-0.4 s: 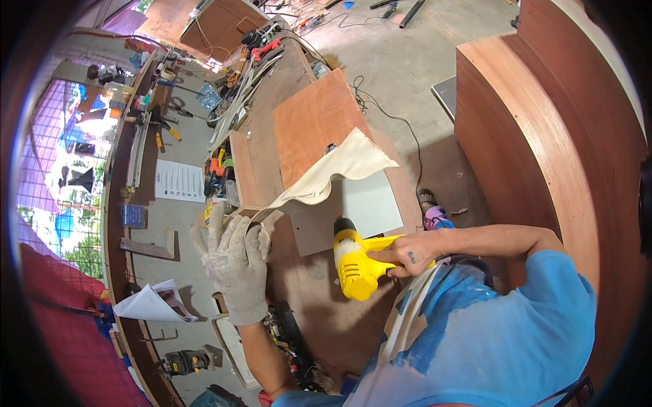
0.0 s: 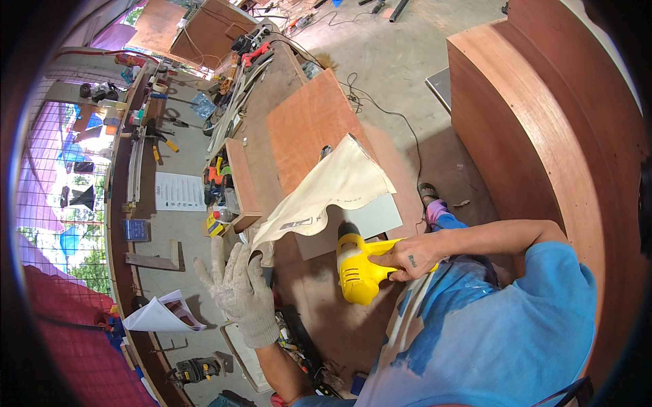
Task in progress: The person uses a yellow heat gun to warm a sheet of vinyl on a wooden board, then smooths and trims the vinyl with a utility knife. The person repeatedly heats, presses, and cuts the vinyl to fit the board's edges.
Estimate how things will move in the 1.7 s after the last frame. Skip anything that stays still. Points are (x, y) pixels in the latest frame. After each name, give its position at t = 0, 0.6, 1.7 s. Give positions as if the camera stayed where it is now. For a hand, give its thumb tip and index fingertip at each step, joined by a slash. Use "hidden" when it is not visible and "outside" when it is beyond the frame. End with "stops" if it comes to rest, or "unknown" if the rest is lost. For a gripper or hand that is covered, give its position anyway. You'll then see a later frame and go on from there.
yellow heat gun: (360, 269) (332, 260) (347, 255)
cream-backed vinyl sheet: (326, 191) (325, 193) (326, 207)
left hand: (254, 257)/(250, 249) (244, 261)/(240, 250) (245, 283)/(240, 272)
right hand: (393, 279)/(372, 261) (355, 273)/(338, 251) (373, 269)/(361, 247)

